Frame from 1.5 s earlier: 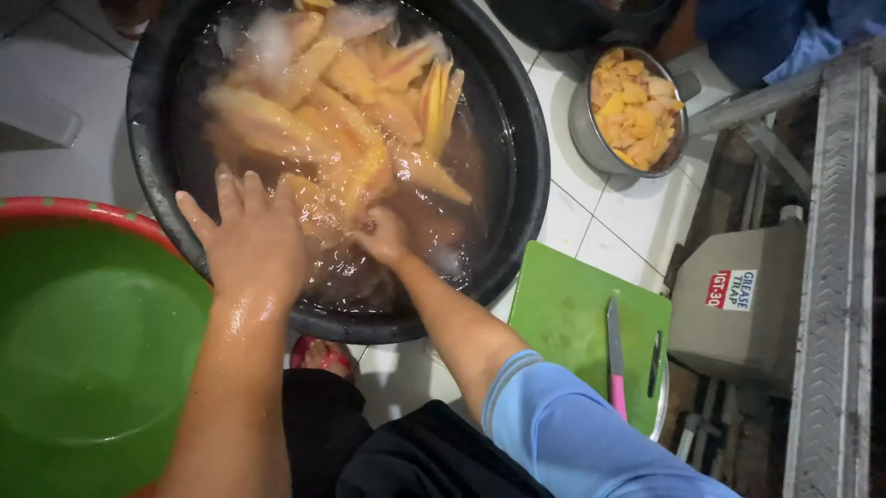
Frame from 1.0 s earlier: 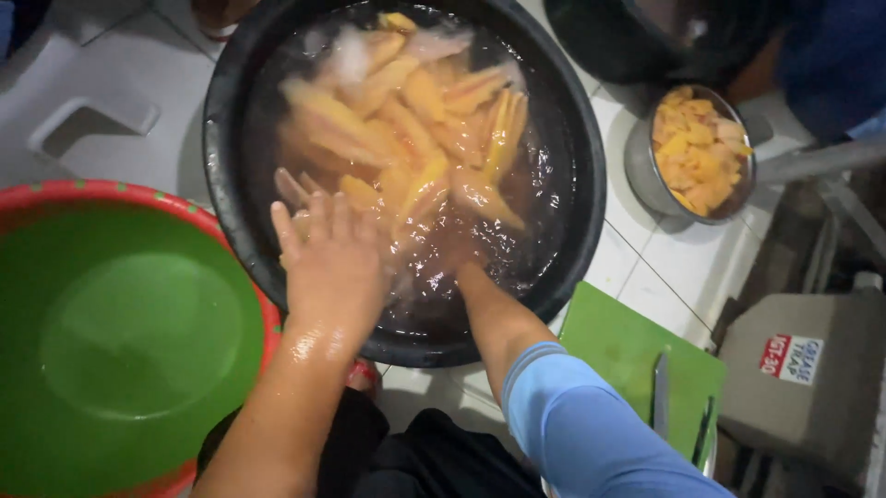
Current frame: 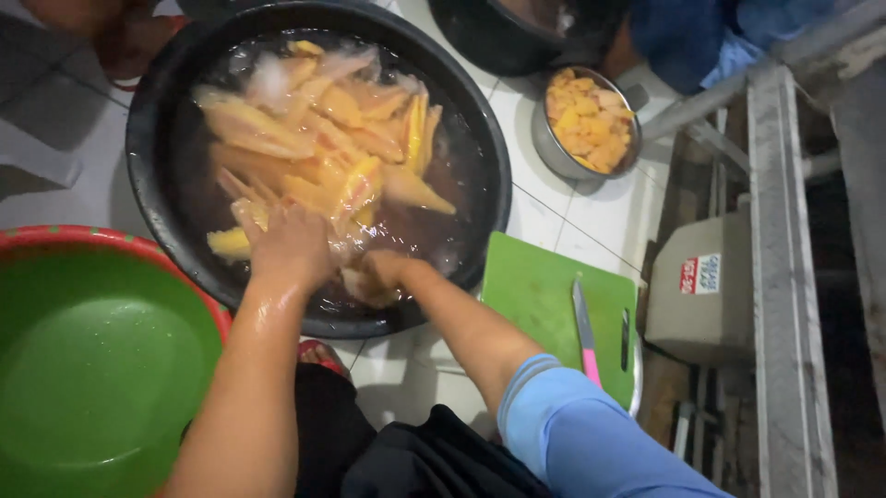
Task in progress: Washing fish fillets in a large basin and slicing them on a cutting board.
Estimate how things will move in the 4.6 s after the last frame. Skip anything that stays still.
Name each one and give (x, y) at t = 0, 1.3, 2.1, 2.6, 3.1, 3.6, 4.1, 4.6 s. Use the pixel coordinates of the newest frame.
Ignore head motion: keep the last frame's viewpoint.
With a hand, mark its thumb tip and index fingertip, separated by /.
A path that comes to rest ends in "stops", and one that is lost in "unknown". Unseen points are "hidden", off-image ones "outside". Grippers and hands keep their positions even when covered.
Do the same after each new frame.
pink-handled knife: (586, 336) (581, 335) (557, 339) (549, 327) (549, 347) (608, 305) (634, 332) (634, 332)
pale fish fillet with pink stripe: (365, 285) (531, 315) (542, 317) (544, 312) (549, 317) (555, 316) (544, 382) hidden
left hand: (322, 240)/(314, 225) (502, 282)/(501, 260) (526, 330)/(522, 289) (521, 329)/(519, 291) (524, 330)/(518, 297) (520, 391)/(522, 356) (509, 404)/(514, 373) (508, 384)/(519, 351)
right hand: (354, 300)/(359, 283) (572, 370)/(590, 346) (563, 390)/(570, 355) (553, 378)/(563, 341) (558, 397)/(564, 363) (588, 332)/(607, 310) (540, 359)/(549, 349) (640, 416)/(643, 402)

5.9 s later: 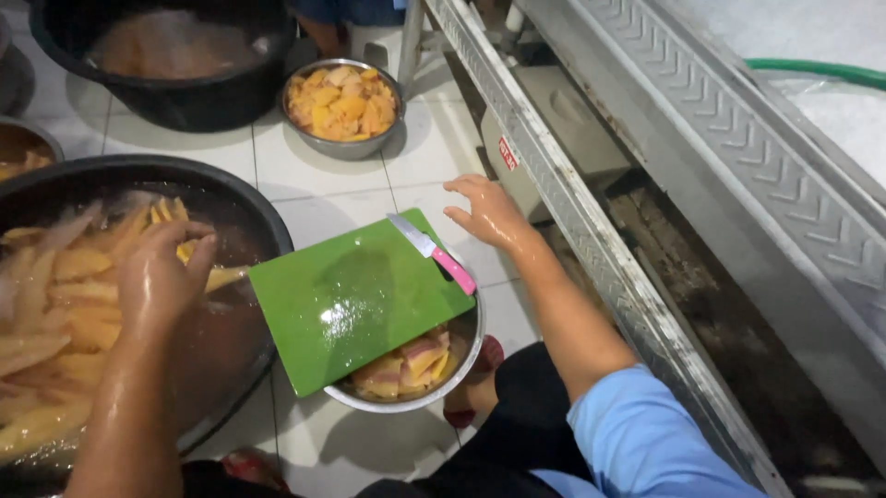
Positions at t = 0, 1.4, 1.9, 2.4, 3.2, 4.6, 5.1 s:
right hand: (452, 214)/(450, 190) (508, 188)/(505, 172) (518, 174)/(516, 178) (433, 208)/(438, 207) (239, 266)/(232, 257) (340, 286)/(336, 275) (345, 291)/(336, 274)

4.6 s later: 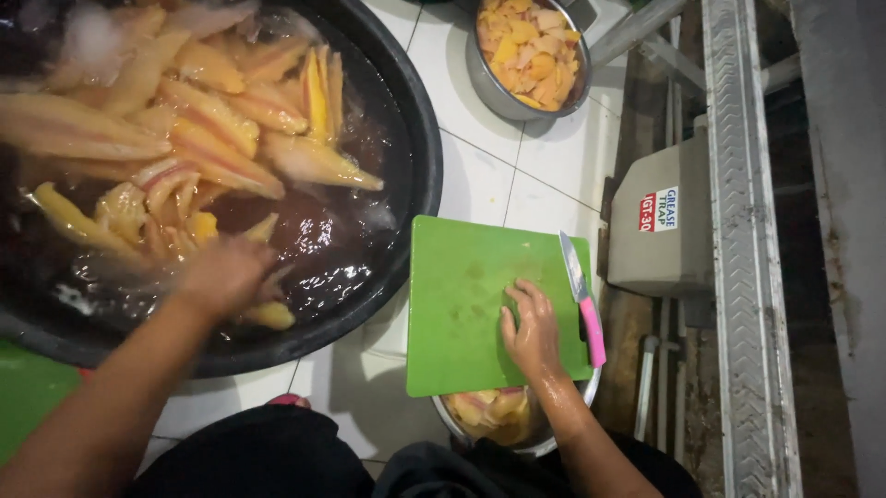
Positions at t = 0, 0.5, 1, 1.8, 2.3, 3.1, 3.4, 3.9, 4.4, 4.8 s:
pink-handled knife: (583, 296) (583, 296) (583, 296) (583, 296) (583, 296) (583, 296) (583, 296) (583, 296) (572, 290) (560, 296)
small fish fillet with red stripe: hidden hidden hidden hidden hidden hidden hidden hidden (294, 245) (504, 321)
left hand: (279, 294)/(264, 262) (191, 284)/(181, 259) (161, 288)/(148, 270) (82, 262)/(84, 245) (182, 223)/(113, 190) (240, 258)/(241, 238) (233, 257)/(227, 249) (205, 307)/(209, 296) (278, 244)/(286, 235) (504, 323)/(503, 291)
right hand: (507, 308)/(507, 292) (504, 313)/(509, 291) (500, 314)/(504, 292) (503, 315)/(508, 289) (506, 318)/(511, 292) (508, 313)/(509, 292) (509, 315)/(513, 291) (508, 318)/(514, 293) (564, 342)/(580, 315) (572, 357)/(583, 332)

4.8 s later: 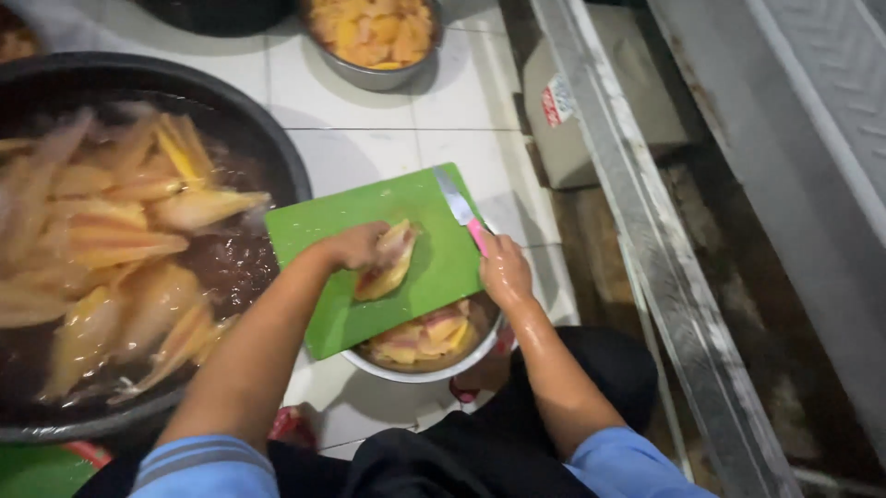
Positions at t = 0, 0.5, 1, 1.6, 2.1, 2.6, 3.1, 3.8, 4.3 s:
pink-handled knife: (469, 220) (448, 249) (417, 257) (404, 253) (414, 255) (491, 242) (493, 250) (487, 259) (437, 249)
small fish fillet with red stripe: (386, 261) (403, 245) (383, 246) (389, 243) (395, 242) (407, 256) hidden hidden hidden
left hand: (391, 263)/(389, 239) (399, 253)/(387, 236) (352, 240)/(337, 220) (374, 246)/(363, 240) (379, 252)/(371, 238) (416, 265)/(412, 243) (410, 295)/(399, 269) (411, 337)/(400, 308) outside
right hand: (484, 263)/(481, 237) (464, 292)/(469, 269) (442, 294)/(440, 263) (438, 298)/(421, 266) (438, 297)/(422, 264) (497, 282)/(500, 248) (500, 287)/(501, 256) (496, 292)/(496, 263) (465, 284)/(462, 257)

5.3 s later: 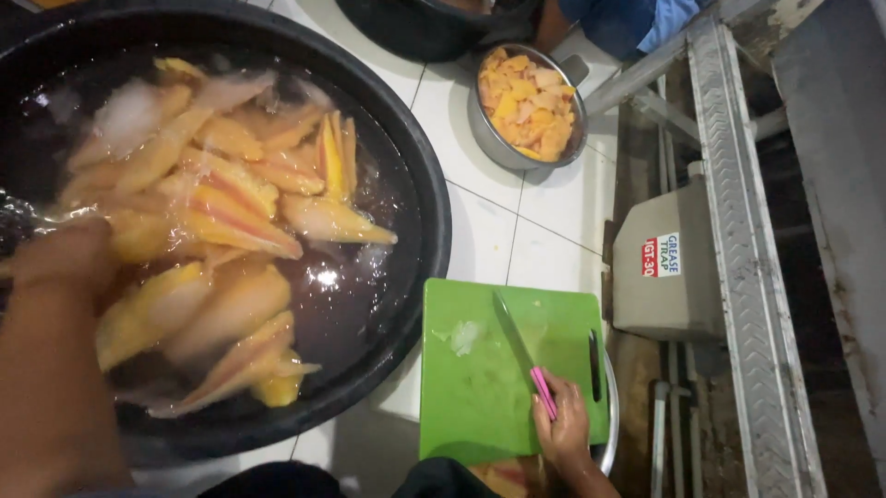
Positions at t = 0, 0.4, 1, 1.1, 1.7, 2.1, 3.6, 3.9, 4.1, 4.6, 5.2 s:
pink-handled knife: (530, 362) (534, 377) (592, 413) (604, 421) (631, 429) (592, 426) (544, 421) (573, 416) (594, 414) (579, 428) (525, 415)
large yellow fish fillet: (122, 235) (77, 256) (482, 293) (518, 321) (516, 386) (510, 378) (502, 374) (515, 368) (521, 364) (512, 374) (505, 370)
left hand: (117, 257)/(99, 248) (69, 254)/(70, 226) (491, 309)/(488, 298) (536, 335)/(535, 330) (488, 396)/(516, 350) (493, 408)/(493, 351) (490, 405)/(479, 354) (513, 392)/(515, 349) (526, 385)/(520, 343) (506, 405)/(505, 358) (463, 370)/(456, 340)
right hand: (537, 401)/(544, 373) (547, 418)/(551, 389) (591, 457)/(604, 435) (602, 459)/(617, 438) (625, 467)/(640, 447) (593, 468)/(606, 441) (546, 470)/(562, 432) (570, 468)/(584, 431) (587, 466)/(602, 435) (580, 476)/(588, 439) (526, 462)/(535, 441)

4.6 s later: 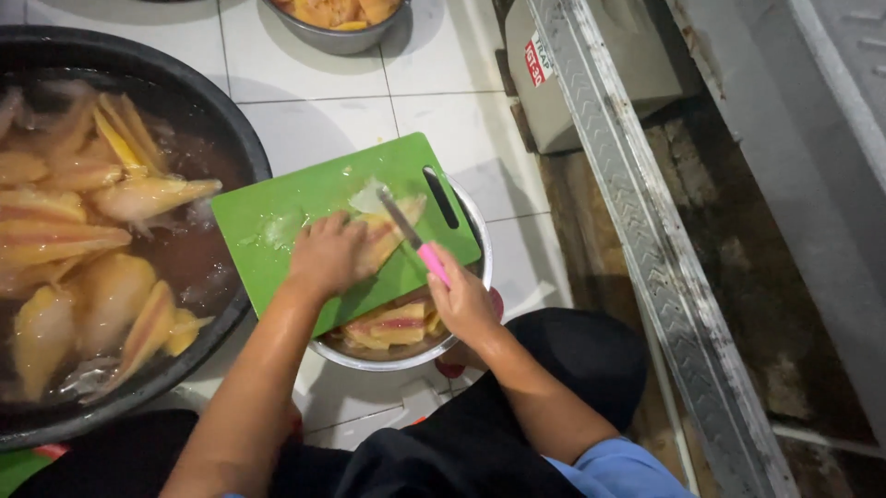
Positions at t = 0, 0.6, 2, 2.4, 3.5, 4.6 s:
pink-handled knife: (417, 243) (390, 261) (370, 205) (370, 201) (374, 199) (353, 163)
large yellow fish fillet: (377, 237) (362, 235) (364, 239) (366, 259) (349, 259) (367, 249)
left hand: (374, 264)/(361, 226) (310, 253)/(297, 232) (373, 266)/(371, 243) (376, 268)/(376, 244) (333, 261)/(313, 241) (355, 272)/(344, 243)
right hand: (433, 281)/(434, 249) (405, 298)/(414, 279) (380, 238)/(386, 218) (383, 234)/(383, 212) (376, 232)/(383, 209) (352, 215)/(371, 172)

